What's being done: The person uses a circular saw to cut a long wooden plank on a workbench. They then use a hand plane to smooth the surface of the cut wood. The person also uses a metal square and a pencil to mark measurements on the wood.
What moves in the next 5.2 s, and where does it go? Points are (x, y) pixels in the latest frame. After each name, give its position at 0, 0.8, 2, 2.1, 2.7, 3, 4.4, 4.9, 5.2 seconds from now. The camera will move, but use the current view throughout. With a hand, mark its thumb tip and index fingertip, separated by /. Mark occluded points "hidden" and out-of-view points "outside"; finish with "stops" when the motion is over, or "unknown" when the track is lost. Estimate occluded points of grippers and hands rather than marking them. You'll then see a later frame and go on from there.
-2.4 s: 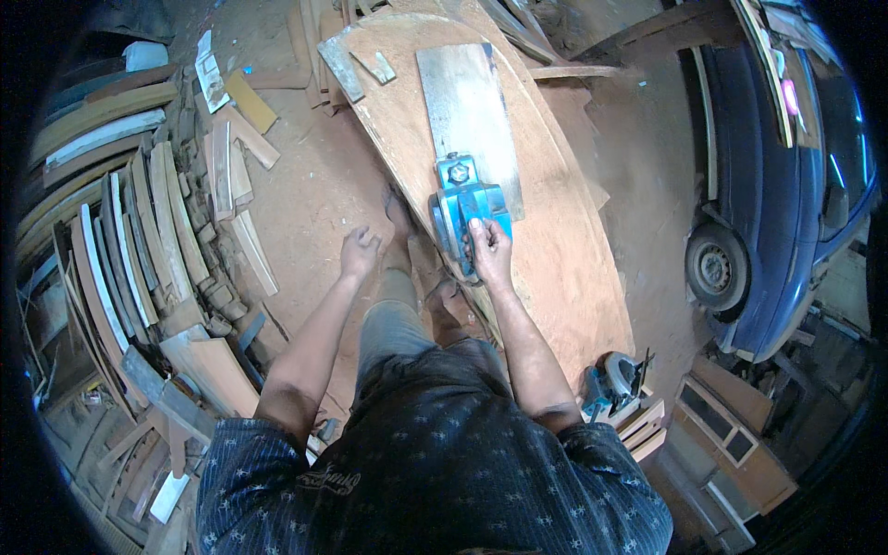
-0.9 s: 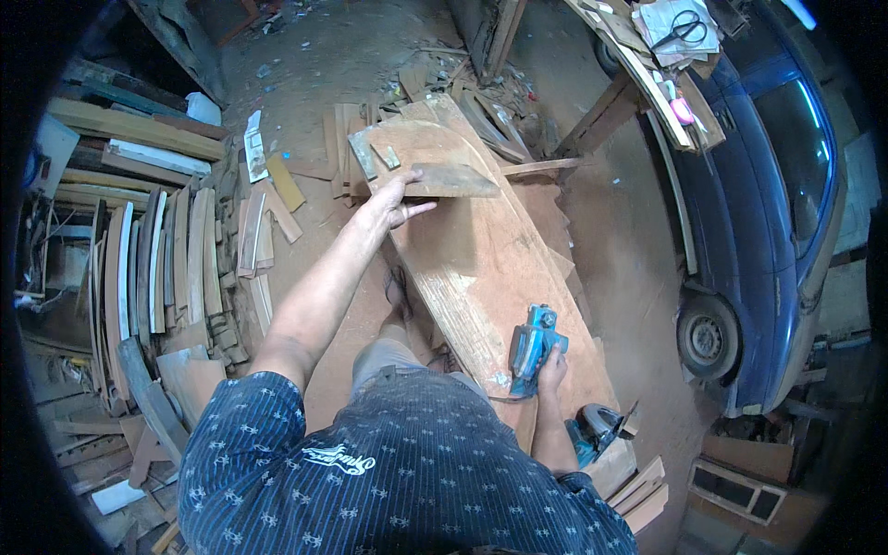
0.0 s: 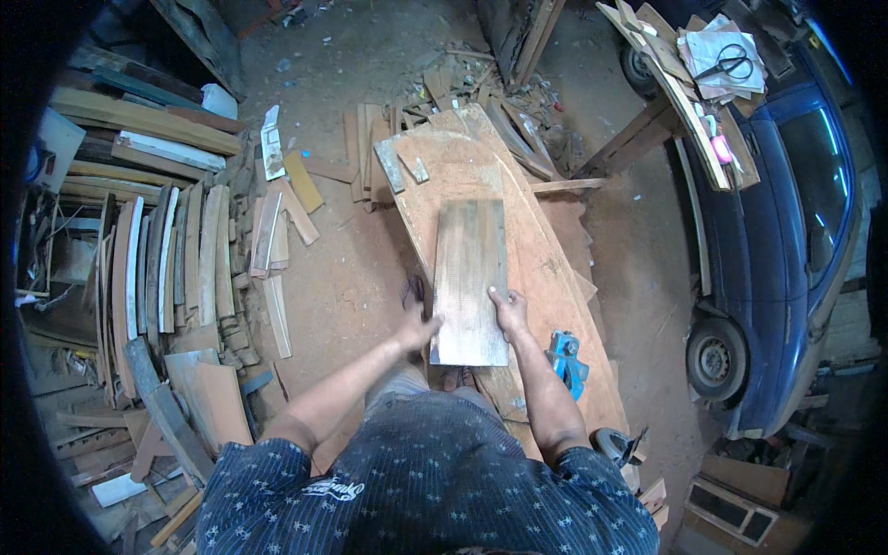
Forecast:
blue electric planer: (565, 364) (556, 374) (473, 268) (471, 250) (460, 166) (459, 165) (491, 288) (474, 168) (477, 172)
wide grey wooden plank: (470, 282) (491, 229) (485, 224) stops
left hand: (439, 315)/(427, 304) (476, 280)/(474, 275) (366, 359)/(359, 358) (363, 360)/(356, 358) (359, 342)/(353, 341) (359, 341)/(352, 338) (380, 357)/(373, 352) (374, 350)/(366, 349) (398, 316)/(390, 312)
right hand: (489, 289)/(491, 292) (582, 356)/(601, 356) (483, 269)/(479, 283) (482, 249)/(481, 265) (472, 147)/(469, 166) (468, 148)/(464, 167) (497, 304)/(498, 308) (482, 152)/(485, 169) (482, 159)/(485, 176)

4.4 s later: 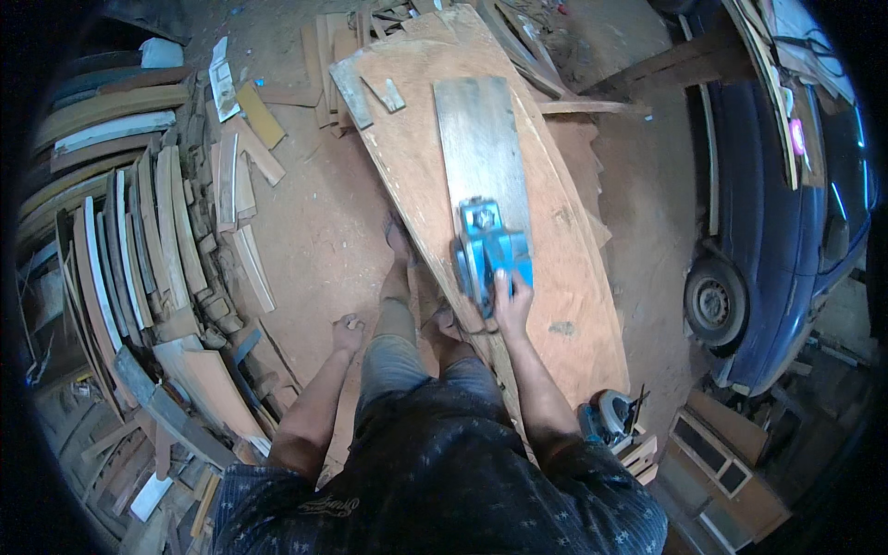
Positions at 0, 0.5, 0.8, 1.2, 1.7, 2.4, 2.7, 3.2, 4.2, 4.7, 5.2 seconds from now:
blue electric planer: (490, 255) (464, 94) (467, 98) (496, 232) (504, 211) (490, 98) (506, 173) (520, 263) (507, 109) (523, 206) (528, 320)
left hand: (363, 322)/(355, 315) (356, 315)/(347, 311) (377, 279)/(368, 272) (430, 205)/(425, 201) (445, 199)/(441, 192) (447, 204)/(441, 197) (444, 203)/(439, 196) (445, 201)/(440, 195) (445, 204)/(441, 197) (446, 198)/(441, 191) (521, 295)/(532, 277)
right hand: (498, 273)/(499, 273) (473, 69)/(477, 89) (474, 78)/(476, 98) (502, 248)/(501, 254) (510, 224)/(509, 228) (496, 78)/(496, 99) (513, 178)/(509, 189) (526, 291)/(526, 287) (515, 91)/(513, 116) (534, 213)/(529, 228) (538, 334)/(530, 337)

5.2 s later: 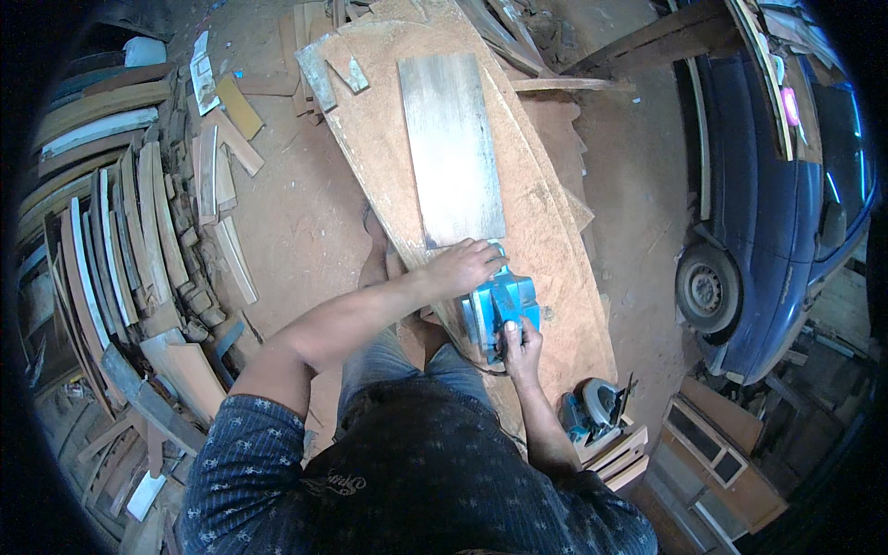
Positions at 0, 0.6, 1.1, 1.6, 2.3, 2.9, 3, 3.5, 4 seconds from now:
blue electric planer: (499, 304) (449, 171) (449, 215) (441, 191) (409, 92) (433, 222) (439, 236) (488, 326) (546, 351)
wide grey wooden plank: (451, 146) (451, 146) (451, 146) (451, 146) (451, 146) (451, 146) (451, 146) (449, 145) (452, 168)
left hand: (491, 277)/(503, 258) (403, 193)/(382, 165) (332, 307)/(315, 296) (325, 302)/(308, 292) (310, 290)/(295, 283) (374, 195)/(370, 193) (390, 179)/(387, 183) (471, 215)/(407, 192) (431, 206)/(419, 197)
right hand: (510, 319)/(503, 322) (459, 166)/(456, 180) (461, 222)/(455, 239) (455, 194)/(451, 213) (421, 71)/(418, 94) (441, 234)/(437, 239) (444, 253)/(442, 252) (507, 345)/(511, 336) (568, 362)/(567, 360)

